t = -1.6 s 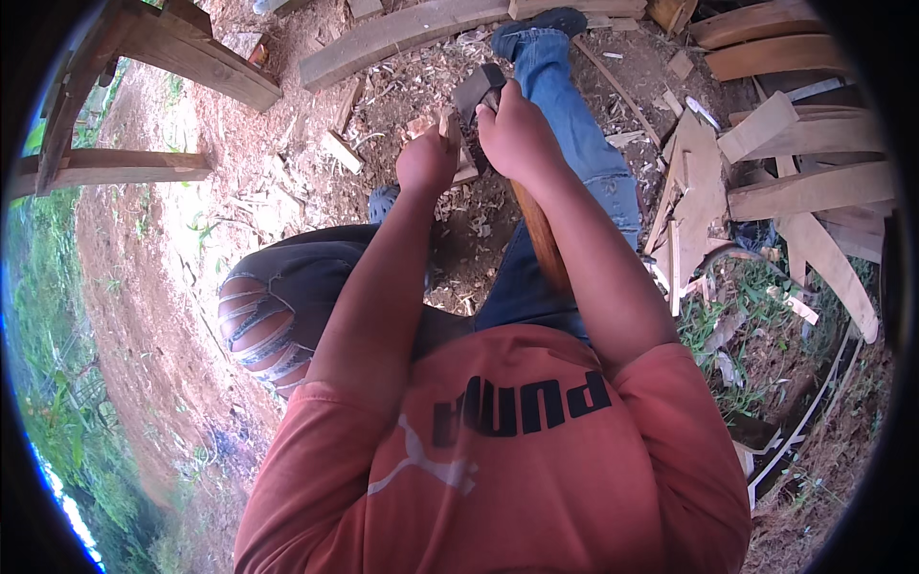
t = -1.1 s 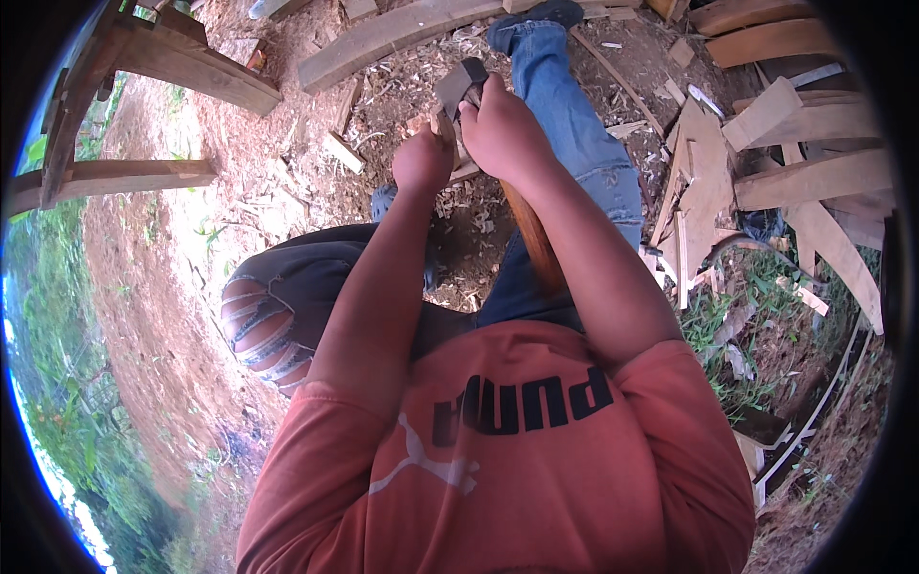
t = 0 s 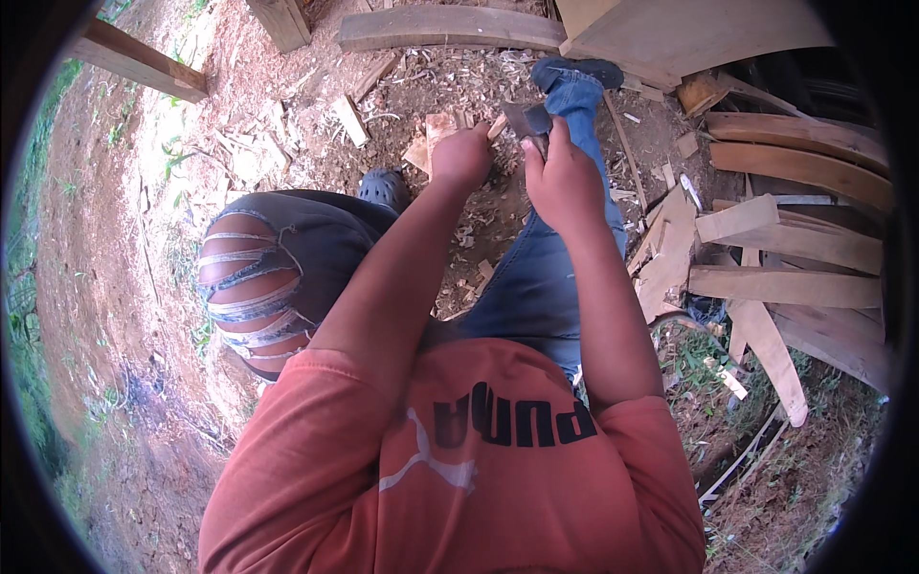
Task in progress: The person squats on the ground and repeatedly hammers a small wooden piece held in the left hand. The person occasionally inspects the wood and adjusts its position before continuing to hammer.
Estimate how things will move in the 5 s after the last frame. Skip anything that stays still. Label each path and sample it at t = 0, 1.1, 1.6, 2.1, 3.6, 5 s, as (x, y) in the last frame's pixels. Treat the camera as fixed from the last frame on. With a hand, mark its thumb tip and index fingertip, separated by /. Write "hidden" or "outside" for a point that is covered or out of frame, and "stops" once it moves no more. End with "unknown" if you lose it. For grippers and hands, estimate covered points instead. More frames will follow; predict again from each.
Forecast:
hatchet with wooden handle: (536, 132) (542, 121) stops
tapered wooden stick: (485, 136) (499, 133) (498, 133) (500, 136) stops
right hand: (529, 144)/(548, 121) (537, 134)/(558, 109) (537, 131)/(560, 105) (532, 137)/(555, 111) (540, 125)/(562, 96) (533, 133)/(555, 110)

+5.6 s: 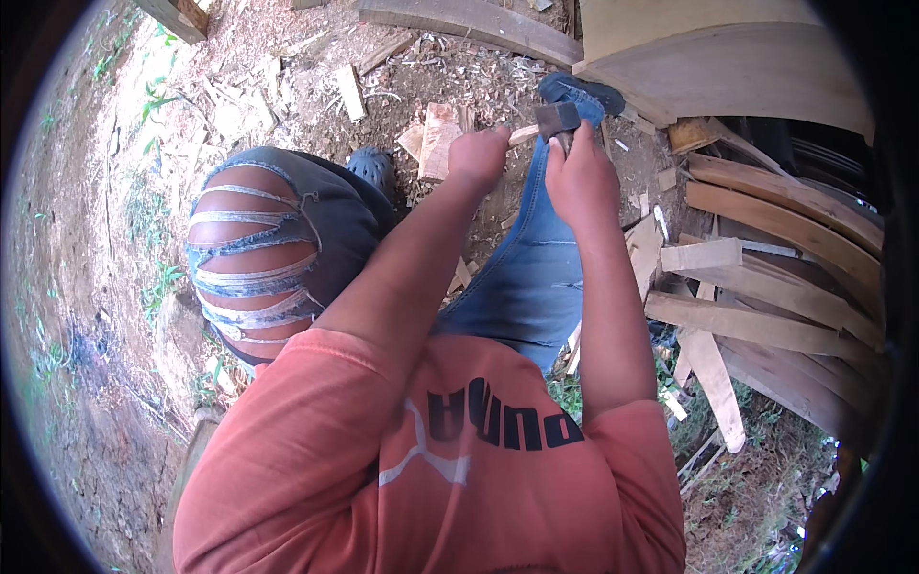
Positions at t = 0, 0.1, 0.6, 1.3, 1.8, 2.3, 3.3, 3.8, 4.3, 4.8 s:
hatchet with wooden handle: (561, 129) (559, 130) (556, 136) (601, 265) (586, 321) (513, 321) hidden hidden hidden hidden
tapered wooden stick: (510, 139) (509, 139) (508, 139) (508, 142) (473, 135) (457, 149) (559, 190) (554, 200) (574, 212) (611, 199)
metal ball-peen hammer head: hidden hidden hidden hidden hidden hidden (653, 247) (656, 207) (676, 216) (708, 275)
left hand: (496, 147)/(497, 143) (495, 147)/(496, 143) (496, 148)/(497, 143) (495, 153)/(496, 148) (473, 154)/(464, 135) (461, 159)/(447, 149) (560, 214)/(557, 187) (553, 222)/(548, 189) (572, 239)/(560, 203) (608, 222)/(614, 187)
right hand: (555, 144)/(581, 123) (554, 143)/(579, 124) (552, 150)/(575, 131) (611, 207)/(612, 208) (608, 282)/(611, 275) (535, 293)/(536, 290) (659, 256)/(652, 233) (654, 224)/(663, 189) (670, 228)/(678, 191) (689, 286)/(722, 252)

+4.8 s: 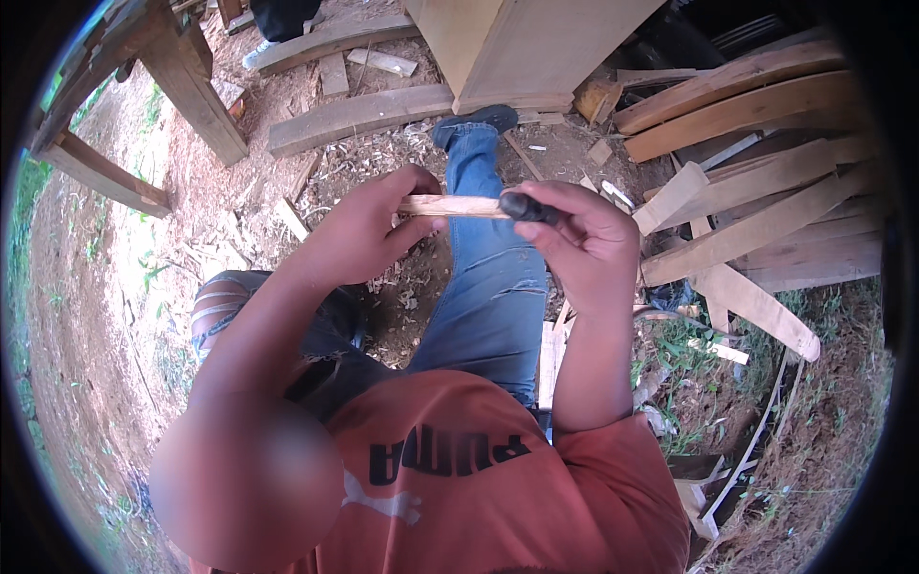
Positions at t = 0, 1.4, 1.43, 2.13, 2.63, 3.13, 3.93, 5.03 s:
tapered wooden stick: (431, 207) (400, 261) (400, 261) (376, 261) (385, 257) (427, 230) (421, 243) (387, 248)
metal ball-peen hammer head: (528, 210) (521, 245) (522, 246) (521, 238) (528, 229) (565, 200) (564, 214) (554, 232)
left hand: (437, 225)/(430, 196) (434, 274)/(398, 256) (434, 272)/(398, 257) (441, 261)/(397, 244) (450, 260)/(404, 240) (477, 254)/(436, 215) (468, 261)/(425, 225) (455, 265)/(413, 236)
right hand: (519, 231)/(523, 181) (525, 246)/(509, 225) (525, 246)/(509, 225) (516, 244)/(505, 220) (521, 241)/(514, 210) (553, 213)/(554, 175) (544, 235)/(551, 185) (534, 252)/(533, 215)

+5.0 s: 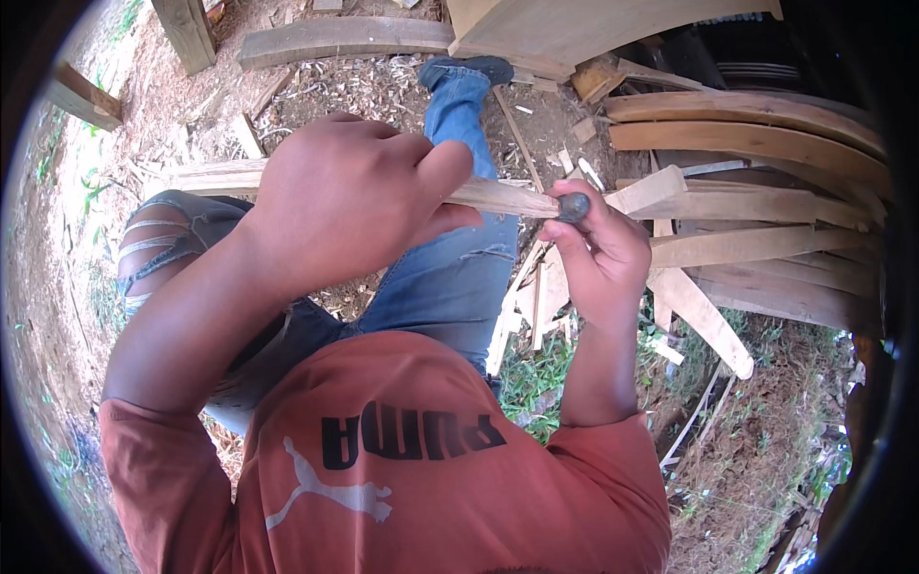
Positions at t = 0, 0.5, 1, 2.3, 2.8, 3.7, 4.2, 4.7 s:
tapered wooden stick: (381, 187) (375, 190) (439, 173) (450, 187) (426, 181) (425, 181) (437, 151) (395, 163)
metal ball-peen hammer head: (572, 208) (550, 193) (572, 156) (585, 167) (572, 165) (593, 173) (567, 181) (512, 312)
left hand: (460, 222)/(419, 177) (451, 217)/(411, 171) (484, 188)/(432, 194) (491, 199)/(452, 214) (476, 203)/(430, 173) (479, 209)/(426, 180) (432, 180)/(422, 156) (393, 174)/(390, 156)
right hand: (542, 223)/(553, 184) (530, 211)/(533, 172) (549, 201)/(578, 133) (625, 187)/(583, 127) (563, 192)/(581, 126) (586, 187)/(597, 141) (568, 195)/(568, 172) (510, 315)/(512, 313)

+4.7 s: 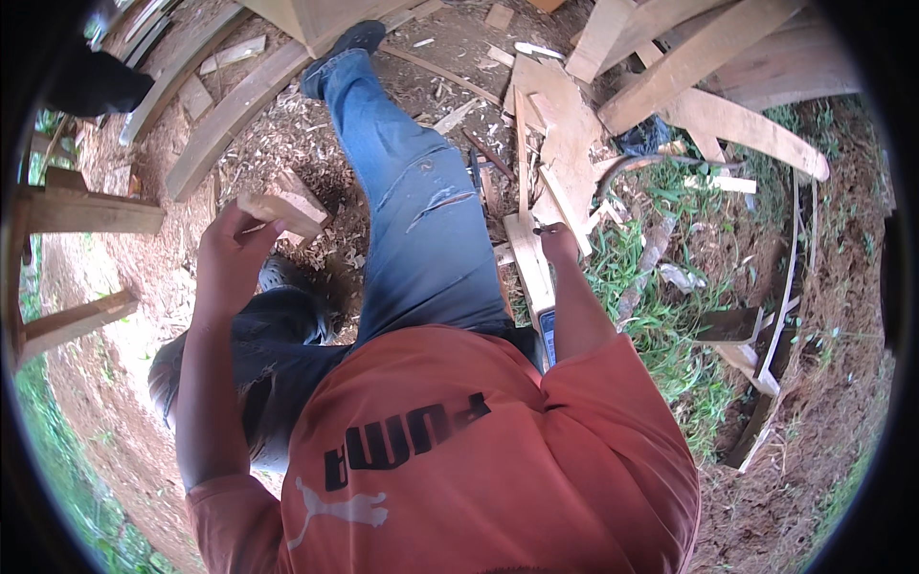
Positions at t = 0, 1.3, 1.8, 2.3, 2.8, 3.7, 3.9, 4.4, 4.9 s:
hatchet with wooden handle: hidden (491, 137) (299, 198) (300, 200) (305, 206) (334, 204) (337, 160) (304, 189) (307, 202)
tapered wooden stick: (273, 212) (273, 197) (278, 203) (279, 200) (286, 208) (228, 183) (214, 204) (246, 217) (244, 220)
left hand: (275, 224)/(268, 210) (287, 206)/(270, 214) (288, 208)/(275, 205) (289, 206)/(278, 203) (286, 224)/(276, 201) (249, 201)/(251, 190) (227, 208)/(225, 195) (261, 217)/(254, 210) (237, 214)/(236, 216)
right hand: (541, 234)/(543, 230) (472, 157)/(484, 156) (325, 235)/(334, 210) (326, 239)/(335, 207) (337, 246)/(340, 215) (354, 248)/(357, 215) (338, 199)/(342, 175) (311, 208)/(320, 193) (314, 220)/(321, 210)

